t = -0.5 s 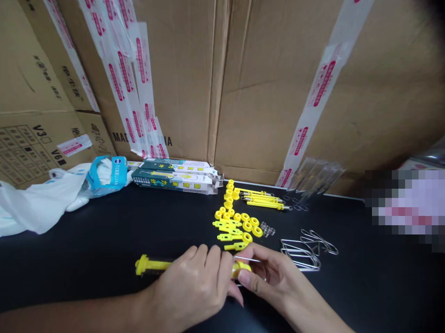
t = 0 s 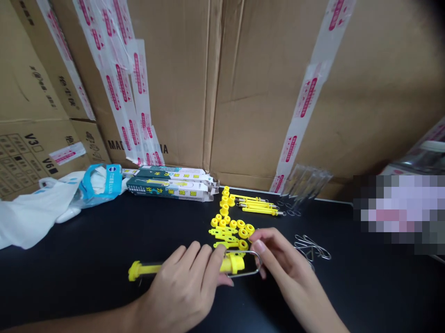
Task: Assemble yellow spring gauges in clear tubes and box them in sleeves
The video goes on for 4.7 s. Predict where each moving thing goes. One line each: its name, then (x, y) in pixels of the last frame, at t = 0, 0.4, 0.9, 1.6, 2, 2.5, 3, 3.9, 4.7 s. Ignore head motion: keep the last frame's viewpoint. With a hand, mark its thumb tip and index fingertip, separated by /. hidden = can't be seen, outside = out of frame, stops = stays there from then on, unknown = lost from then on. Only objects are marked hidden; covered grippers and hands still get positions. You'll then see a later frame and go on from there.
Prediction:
yellow spring gauge in clear tube: (188, 268) (193, 270) (196, 281) (199, 290) (203, 272) (203, 263) (204, 263) (224, 243) (232, 235)
metal wire loop handle: (245, 264) (244, 260) (242, 272) (239, 290) (228, 270) (226, 264) (230, 263) (246, 245) (259, 237)
left hand: (232, 273)/(223, 249) (235, 276)/(230, 251) (228, 290)/(238, 264) (221, 281)/(222, 278) (211, 265)/(220, 270) (226, 268)/(221, 261) (228, 270)/(222, 260) (203, 242)/(203, 241) (202, 235)/(206, 229)
right hand: (256, 241)/(247, 245) (248, 260)/(233, 256) (247, 255)/(234, 262) (254, 271)/(245, 281) (234, 284)/(231, 246) (234, 281)/(232, 256) (238, 269)/(228, 260) (263, 251)/(251, 233) (265, 243)/(259, 224)

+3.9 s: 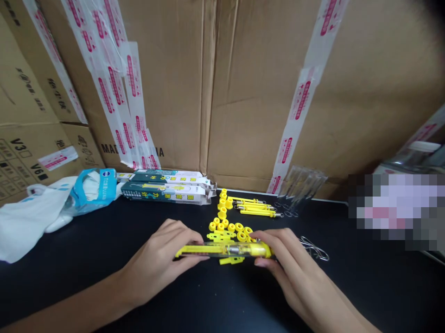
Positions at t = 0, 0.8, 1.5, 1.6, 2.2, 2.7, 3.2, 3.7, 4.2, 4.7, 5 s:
yellow spring gauge in clear tube: (222, 250) (231, 240) (238, 234) (236, 234) (236, 233) (229, 239) (229, 240) (230, 241) (247, 267) (253, 266) (265, 260)
metal wire loop handle: (245, 251) (258, 242) (282, 233) (282, 232) (279, 234) (278, 240) (269, 237) (258, 238) (274, 256) (273, 246) (284, 241)
teal and white sleeve box: (165, 194) (165, 194) (165, 194) (165, 194) (165, 194) (165, 194) (165, 194) (165, 194) (165, 194) (164, 196) (173, 198)
left hand: (201, 249)/(201, 249) (200, 242)/(204, 235) (194, 231)/(201, 226) (193, 228)/(202, 228) (195, 232)/(199, 231) (190, 231)/(187, 250) (192, 233)/(184, 264) (192, 232)/(182, 267) (210, 287)/(190, 324) (164, 199)/(164, 181) (168, 206)/(167, 191)
right hand: (262, 256)/(250, 239) (264, 248)/(257, 229) (270, 238)/(266, 218) (273, 234)/(267, 215) (272, 230)/(262, 219) (264, 237)/(255, 232) (275, 230)/(257, 223) (280, 238)/(260, 217) (262, 263)/(245, 249) (271, 244)/(248, 241) (277, 242)/(262, 237)

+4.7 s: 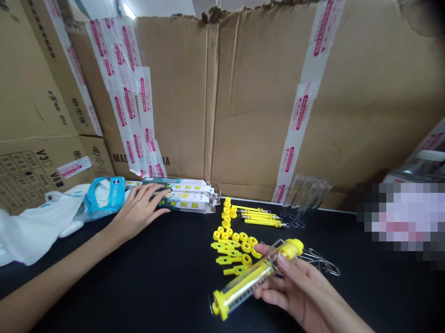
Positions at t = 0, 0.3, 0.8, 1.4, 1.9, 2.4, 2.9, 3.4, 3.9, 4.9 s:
yellow spring gauge in clear tube: (257, 275) (268, 269) (298, 242) (310, 230) (304, 231) (308, 234) (294, 237) (270, 247) (264, 258) (265, 258)
metal wire loop handle: (277, 255) (288, 249) (320, 222) (332, 216) (330, 219) (336, 226) (323, 233) (296, 246) (283, 258) (270, 259)
teal and white sleeve box: (170, 203) (179, 205) (206, 251) (207, 251) (206, 249) (207, 251) (203, 244) (205, 250) stops
left hand: (170, 206)/(170, 189) (174, 212)/(173, 198) (192, 255)/(194, 238) (191, 254)/(194, 239) (190, 253)/(193, 238) (189, 254)/(193, 238) (191, 250)/(193, 234) (190, 252)/(194, 236) stops
right hand: (274, 252)/(252, 249) (281, 250)/(266, 246) (314, 228)/(291, 221) (318, 218)/(302, 215) (312, 222)/(300, 216) (313, 224)/(301, 221) (297, 237)/(286, 229) (283, 242)/(273, 235) (264, 263)/(262, 250) (279, 270)/(268, 251)

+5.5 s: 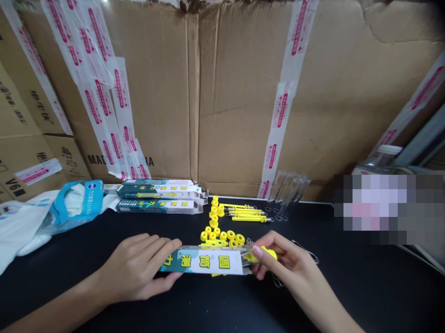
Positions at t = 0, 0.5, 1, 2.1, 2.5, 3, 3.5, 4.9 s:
yellow spring gauge in clear tube: (253, 256) (256, 267) (249, 259) (247, 252) (245, 255) (246, 257) (244, 260) hidden
teal and white sleeve box: (192, 261) (193, 263) (193, 258) (192, 257) (193, 258) (193, 260) (194, 261) (202, 245)
left hand: (174, 265)/(180, 246) (174, 266)/(180, 246) (174, 262)/(180, 244) (175, 261)/(180, 242) (175, 263)/(180, 244) (175, 266)/(180, 244) (178, 266)/(181, 244) (178, 248)/(174, 232)
right hand: (252, 246)/(255, 257) (250, 250)/(256, 257) (252, 261)/(252, 246) (255, 251)/(249, 249) (248, 257)/(243, 250) (253, 255)/(243, 251) (245, 260)/(241, 261) (255, 246)/(250, 238)

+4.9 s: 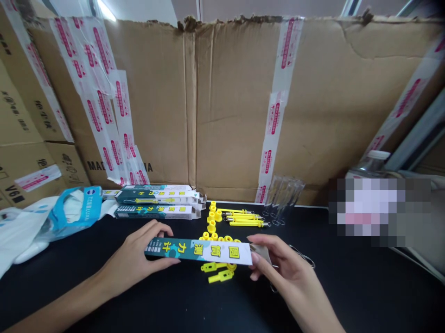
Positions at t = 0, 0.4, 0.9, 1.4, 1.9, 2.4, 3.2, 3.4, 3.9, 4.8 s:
teal and white sleeve box: (199, 251) (198, 245) (198, 245) (197, 246) (198, 251) (198, 251) (203, 242) (209, 240) (205, 235) (195, 254)
left hand: (176, 254)/(172, 238) (176, 250)/(172, 237) (176, 252)/(171, 237) (174, 251)/(171, 237) (171, 257)/(170, 243) (172, 255)/(170, 242) (174, 249)/(176, 231) (174, 245)/(175, 226) (161, 227)/(173, 221) (174, 247)/(175, 234)
right hand: (251, 251)/(247, 243) (262, 245)/(245, 240) (256, 242)/(249, 231) (256, 241)/(247, 231) (248, 249)/(247, 240) (248, 250)/(252, 260) (261, 237)/(257, 228) (259, 233)/(253, 233) (259, 235)/(250, 230) (242, 280)/(239, 254)

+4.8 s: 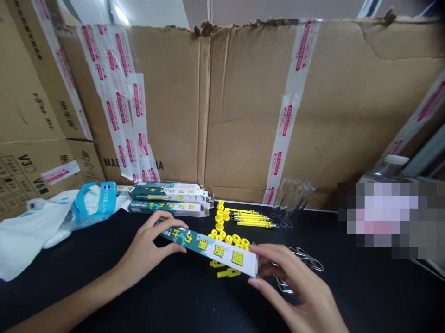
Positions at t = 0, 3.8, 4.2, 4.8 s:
teal and white sleeve box: (207, 248) (161, 223) stops
left hand: (185, 241)/(186, 229) (193, 245)/(205, 235) (197, 272)/(205, 274) (197, 266)/(183, 279)

